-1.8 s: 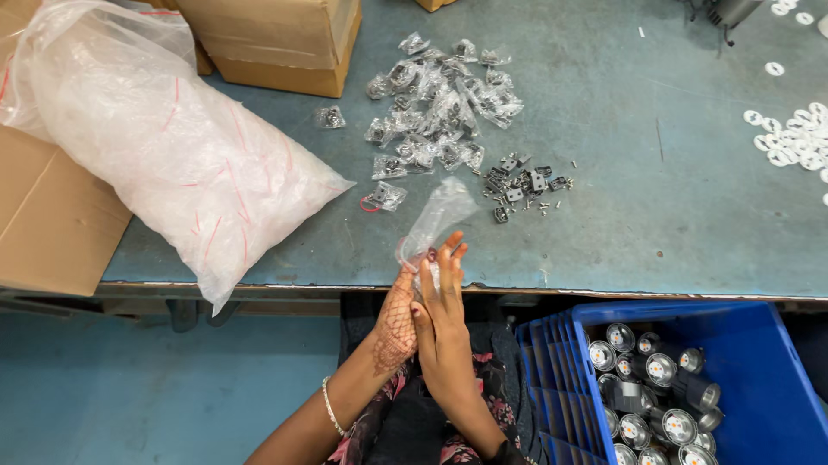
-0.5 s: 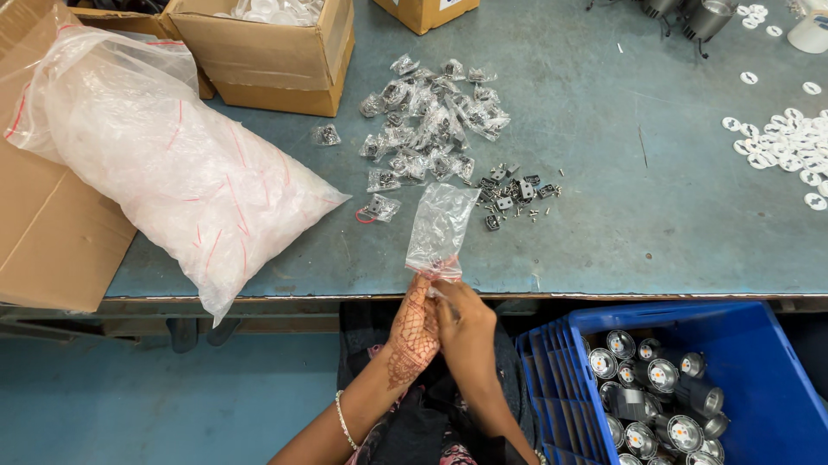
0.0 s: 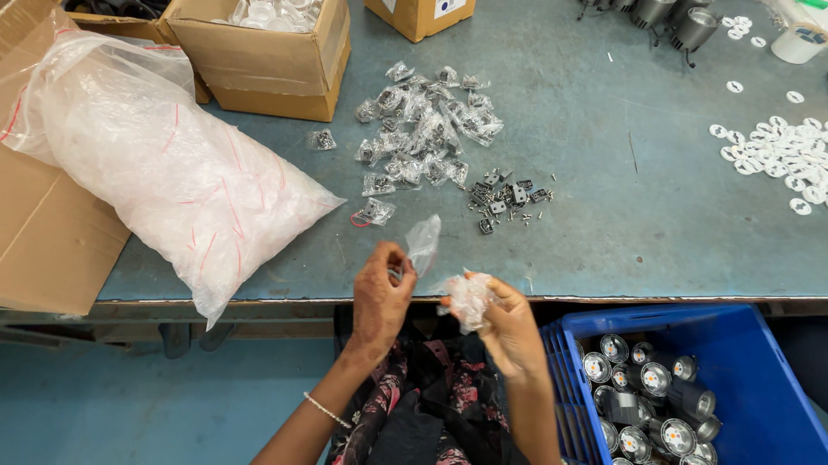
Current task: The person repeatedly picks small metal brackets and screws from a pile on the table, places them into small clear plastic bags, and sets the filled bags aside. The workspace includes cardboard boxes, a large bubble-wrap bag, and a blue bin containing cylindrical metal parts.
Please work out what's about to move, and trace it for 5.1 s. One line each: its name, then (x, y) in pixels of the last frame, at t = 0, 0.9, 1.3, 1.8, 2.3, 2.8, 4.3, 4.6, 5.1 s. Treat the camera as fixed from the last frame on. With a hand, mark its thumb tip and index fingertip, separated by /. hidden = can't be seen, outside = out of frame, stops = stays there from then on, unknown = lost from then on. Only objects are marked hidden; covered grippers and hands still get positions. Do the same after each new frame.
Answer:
clear zip bag with red seal: (420, 245) (377, 274) (385, 277) (390, 277) (402, 267) (403, 264) (403, 278) (400, 278) (388, 277)
crumpled bunch of empty clear wrappers: (467, 298) (420, 281) (431, 279) (443, 294) (442, 289) (444, 309) (419, 290) (421, 292) (401, 298)
left hand: (410, 267)/(402, 261) (426, 275)/(415, 258) (431, 276)/(422, 258) (437, 289)/(444, 262) (429, 282)/(435, 255) (431, 295)/(438, 277) (403, 290)/(408, 274) (403, 291)/(409, 276) (371, 281)/(367, 268)
right hand: (479, 297)/(465, 277) (440, 296)/(423, 270) (430, 290)/(430, 275) (459, 290)/(437, 281) (439, 295)/(437, 280) (434, 306)/(430, 294) (430, 307)/(421, 286) (431, 289)/(430, 279) (396, 303)/(402, 277)

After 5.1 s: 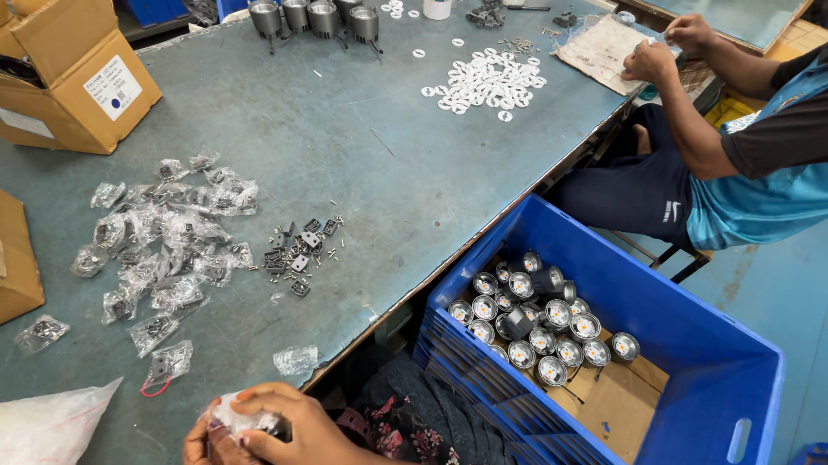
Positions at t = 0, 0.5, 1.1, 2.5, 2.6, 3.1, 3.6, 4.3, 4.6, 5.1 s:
clear zip bag with red seal: (235, 413) (239, 435) (270, 411) (254, 385) (251, 387) (212, 397) (242, 382) (229, 397) (182, 415) (245, 401)
crumpled bunch of empty clear wrappers: (265, 421) (269, 410) (300, 392) hidden hidden hidden hidden hidden hidden hidden
small empty clear wrapper: (296, 360) (296, 360) (296, 360) (296, 360) (296, 360) (296, 360) (296, 360) (296, 360) (293, 360) (282, 399)
left hand: (225, 426)/(213, 415) (233, 402)/(258, 401) (271, 411)/(270, 395) (282, 384)/(273, 375) (292, 384)/(275, 375) (237, 392)/(229, 411) (248, 402)/(244, 389) (233, 416)/(230, 404) (164, 429)/(153, 421) (276, 414)/(266, 396)
right hand: (249, 445)/(239, 412) (250, 428)/(247, 422) (283, 403)/(290, 397) (292, 386)/(299, 361) (291, 387)/(292, 358) (258, 409)/(235, 384) (262, 404)/(261, 393) (244, 419)/(245, 383) (280, 386)/(273, 365) (277, 398)/(277, 385)

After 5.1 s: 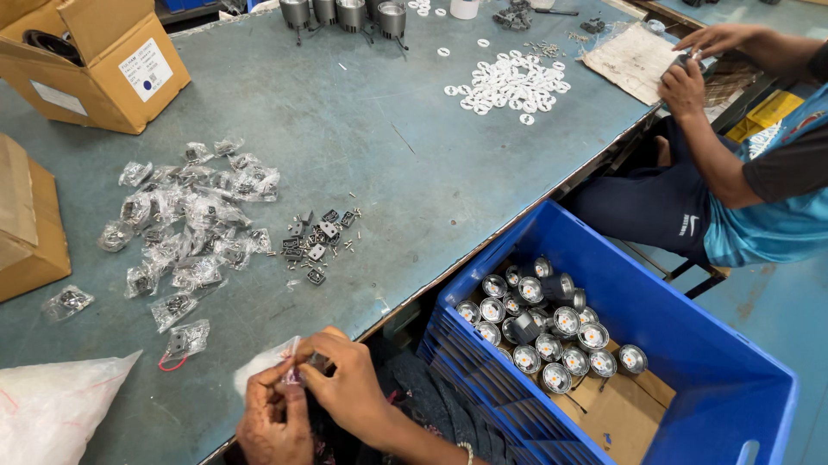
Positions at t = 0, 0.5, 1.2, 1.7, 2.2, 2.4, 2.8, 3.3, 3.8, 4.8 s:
clear zip bag with red seal: (265, 367) (281, 363) (294, 364) (29, 323) (20, 322) stops
small clear packet with bracket and screws: (188, 338) (188, 338) (188, 338) (188, 338) (188, 338) (187, 331) (186, 317) (248, 238) (281, 246) (292, 261)
left hand: (292, 382)/(284, 365) (286, 385)/(285, 371) (296, 392)/(282, 387) (40, 347)/(42, 349) (154, 313)/(122, 301) (196, 329)/(173, 314) (198, 308)/(181, 308) (250, 228)/(251, 225) (281, 238)/(276, 240) (295, 249)/(296, 248)
right hand: (296, 366)/(296, 353) (304, 382)/(299, 367) (301, 366)/(299, 352) (299, 332)/(295, 311) (298, 333)/(292, 324) (295, 329)/(290, 310) (270, 287)/(262, 254) (300, 235)/(290, 219) (298, 231)/(293, 222) (303, 250)/(297, 242)

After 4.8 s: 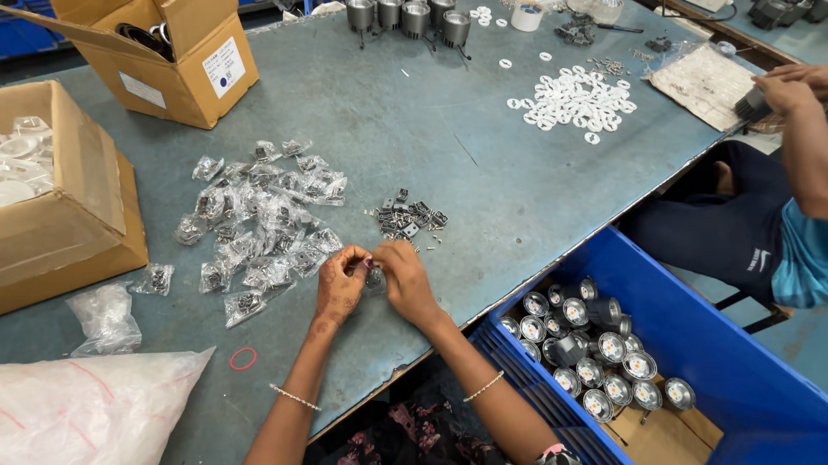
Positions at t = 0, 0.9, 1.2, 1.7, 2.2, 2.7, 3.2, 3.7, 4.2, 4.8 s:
small clear packet with bracket and screws: (374, 275) (369, 282) (348, 253) (348, 262) (373, 253) (373, 257) (357, 254) hidden hidden hidden
small clear packet with bracket and screws: (326, 245) (326, 245) (326, 245) (326, 245) (326, 245) (326, 245) (326, 245) (312, 256) (327, 240) (333, 246)
left hand: (370, 260)/(370, 259) (365, 260)/(371, 258) (326, 238)/(330, 235) (335, 247)/(338, 241) (366, 255)/(362, 247) (368, 257)/(364, 248) (350, 241)/(361, 229) (219, 234)/(245, 241) (311, 239)/(311, 236) (315, 245)/(315, 238)
right hand: (384, 264)/(380, 256) (376, 273)/(370, 265) (391, 251)/(388, 251) (367, 278)/(364, 265) (391, 252)/(391, 251) (390, 255)/(390, 250) (362, 267)/(359, 260) (326, 269)/(299, 259) (329, 236)/(326, 232) (326, 236)/(325, 233)

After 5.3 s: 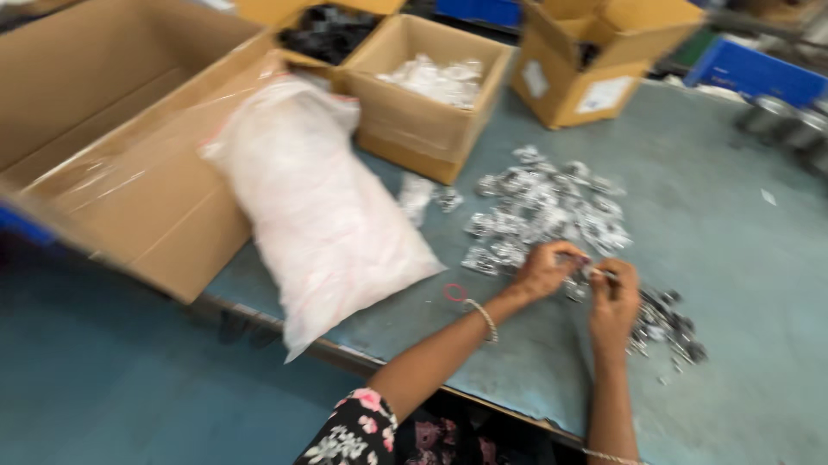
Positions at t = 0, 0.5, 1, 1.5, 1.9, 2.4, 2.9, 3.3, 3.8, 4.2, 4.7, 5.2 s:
small clear packet with bracket and screws: (578, 282) (583, 278) (586, 276) (581, 284) (597, 284) (633, 283) (609, 281) hidden hidden hidden hidden hidden
small black metal bracket: hidden hidden hidden hidden (591, 287) (620, 290) (594, 302) stops
left hand: (586, 260)/(582, 260) (585, 266)/(578, 262) (580, 262)/(573, 264) (576, 269)/(571, 267) (575, 261)/(580, 271) (579, 267)/(581, 276) (584, 263)/(588, 267) (570, 261)/(593, 256) (557, 241)/(576, 244) (528, 228)/(532, 245) (576, 262)/(570, 256) (581, 269)/(582, 265)
right hand: (596, 270)/(598, 268) (618, 269)/(621, 270) (649, 277)/(645, 276) (600, 289)/(596, 278) (609, 297)/(616, 297) (638, 298)/(641, 298) (628, 295)/(623, 293) (579, 264)/(583, 252) (588, 236)/(612, 228) (566, 282)/(586, 268) (601, 263)/(597, 257) (614, 258)/(612, 255)

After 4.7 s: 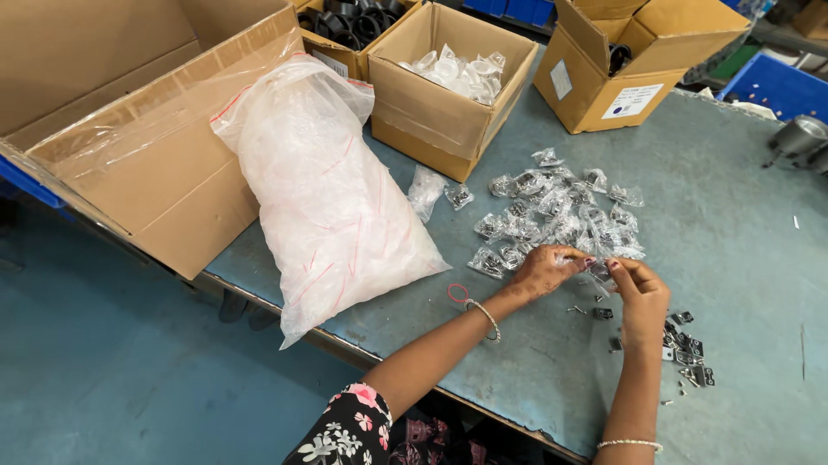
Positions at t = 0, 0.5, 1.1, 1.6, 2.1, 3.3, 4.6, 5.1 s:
small clear packet with bracket and screws: (599, 273) (612, 280) (597, 275) (600, 274) (601, 275) (610, 271) (592, 287) (552, 241)
left hand: (590, 266)/(585, 259) (595, 273)/(596, 269) (592, 263)/(594, 265) (593, 270)/(588, 268) (597, 272)/(599, 267) (583, 267)/(579, 267) (587, 274)/(587, 284) (562, 227)/(561, 231)
right hand: (616, 268)/(612, 262) (631, 265)/(628, 261) (617, 267)/(605, 263) (614, 270)/(610, 267) (608, 271)/(609, 270) (674, 267)/(666, 269) (621, 291)/(617, 287) (623, 268)/(615, 252)

